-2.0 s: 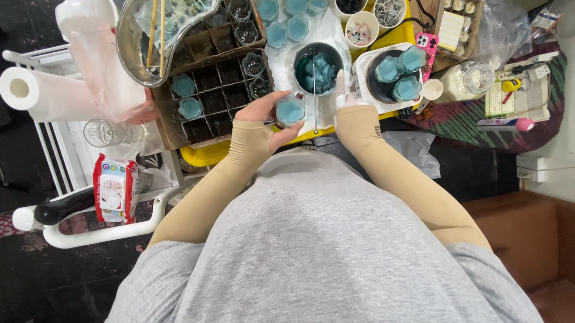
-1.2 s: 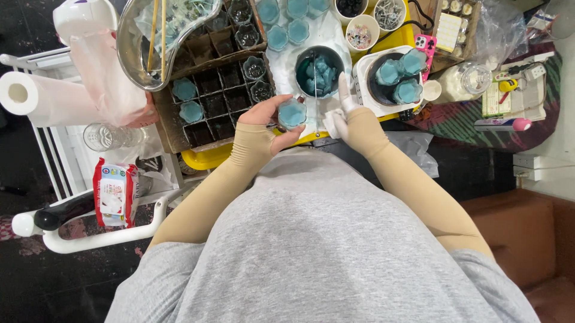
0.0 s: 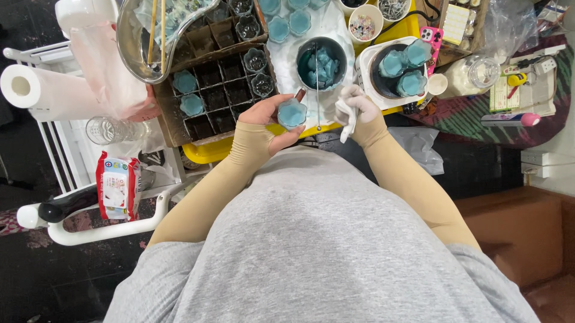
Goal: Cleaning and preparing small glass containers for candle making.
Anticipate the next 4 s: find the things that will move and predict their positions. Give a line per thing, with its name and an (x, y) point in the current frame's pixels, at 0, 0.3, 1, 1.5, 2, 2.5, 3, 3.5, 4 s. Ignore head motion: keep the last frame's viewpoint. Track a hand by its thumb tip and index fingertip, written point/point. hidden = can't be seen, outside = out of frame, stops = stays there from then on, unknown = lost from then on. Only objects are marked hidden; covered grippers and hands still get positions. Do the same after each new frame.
fluted glass with blue wax: (292, 114) (292, 117) (302, 126) (291, 122) (301, 106) (292, 97) (300, 109) (296, 113) (305, 128)
white wipe: (347, 119) (369, 145) (335, 127) (334, 127) (326, 131) (335, 127) (320, 117) (341, 109) (311, 112)
left hand: (300, 129)/(292, 95) (298, 133)/(293, 98) (293, 144)/(304, 107) (282, 140)/(293, 107) (306, 120)/(294, 94) (297, 115)/(283, 88) (302, 122)/(292, 103) (289, 125)/(286, 103) (314, 139)/(301, 115)
right hand: (351, 102)/(346, 94) (377, 127)/(376, 130) (339, 115)/(335, 87) (338, 116)/(332, 88) (334, 121)/(332, 83) (349, 115)/(336, 83) (339, 133)/(334, 105) (357, 107)/(356, 78) (331, 128)/(318, 108)

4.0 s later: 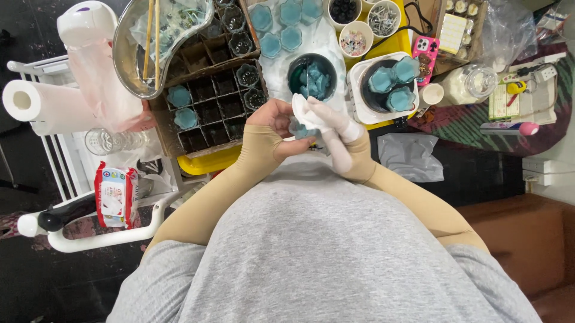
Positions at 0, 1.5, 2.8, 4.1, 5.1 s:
fluted glass with blue wax: (302, 128) (310, 135) (301, 118) (297, 106) (283, 111)
white wipe: (307, 113) (336, 133) (336, 156) (378, 159) (341, 112)
left hand: (310, 140)/(298, 115) (318, 151)/(305, 122) (294, 137)/(301, 99) (294, 125)/(297, 88) (287, 124)/(282, 92)
right hand: (327, 128)/(314, 108) (336, 95)/(323, 117) (344, 123)/(316, 119) (425, 107)/(350, 123) (334, 123)/(335, 90)

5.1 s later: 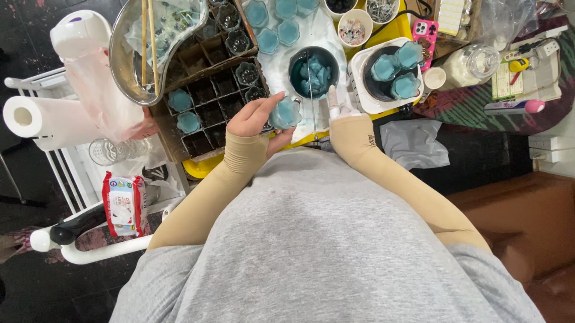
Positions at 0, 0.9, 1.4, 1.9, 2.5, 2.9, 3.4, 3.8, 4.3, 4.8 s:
fluted glass with blue wax: (285, 113) (286, 114) (287, 114) (306, 69) (312, 26) (313, 29) (323, 26) stops
white wipe: (342, 109) (348, 128) (377, 150) (366, 145) (342, 126) (341, 124) (375, 148) (365, 144) (330, 132) (337, 131)
left hand: (289, 126)/(283, 94) (292, 128)/(284, 94) (293, 127)/(283, 95) (310, 85)/(302, 55) (317, 44)/(305, 15) (316, 46)/(302, 22) (309, 57)/(298, 37) (239, 107)/(228, 97) (216, 117)/(188, 111) (216, 117)/(183, 104)
right hand: (337, 120)/(335, 88) (347, 106)/(336, 95) (380, 123)/(373, 131) (362, 122)/(343, 108) (332, 132)/(331, 97) (334, 128)/(333, 97) (369, 128)/(350, 109) (358, 116)/(328, 108) (326, 128)/(305, 114) (333, 126)/(315, 104)

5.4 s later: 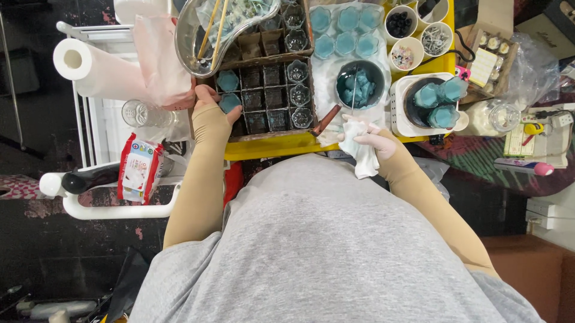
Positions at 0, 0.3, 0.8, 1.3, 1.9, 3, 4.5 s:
white wipe: (360, 148) (364, 149) (371, 147) (367, 135) (366, 155) (378, 126) (372, 128)
thin metal stirring rod: (353, 99) (353, 99) (353, 99) (353, 99) (353, 99) (353, 99) (426, 112)
left hand: (240, 109)/(211, 93) (238, 108)/(210, 92) (228, 104)/(214, 100) (353, 153)/(355, 129) (343, 167)/(336, 156) (323, 131)/(318, 124) (342, 154)/(342, 148)
right hand: (360, 139)/(344, 118) (364, 139)/(347, 117) (373, 137)/(357, 118) (381, 124)/(377, 98) (368, 161)/(364, 154) (369, 133)/(373, 116) (437, 134)/(435, 130)

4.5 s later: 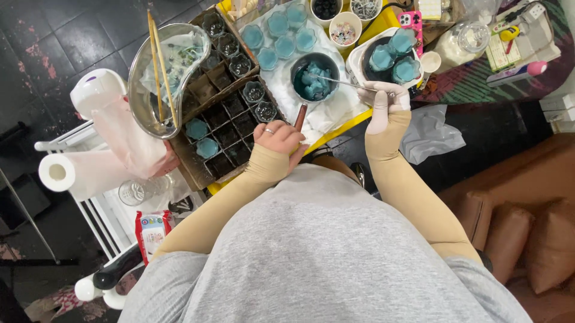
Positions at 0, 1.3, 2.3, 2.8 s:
thin metal stirring rod: (341, 83) (349, 81) (303, 92) (302, 103)
left hand: (305, 146)/(302, 141) (306, 121)/(289, 124) (285, 124)/(275, 126) (285, 124)/(276, 126)
right hand: (380, 91)/(378, 87) (350, 92)/(349, 90) (320, 141)/(314, 138) (319, 147)/(317, 145)

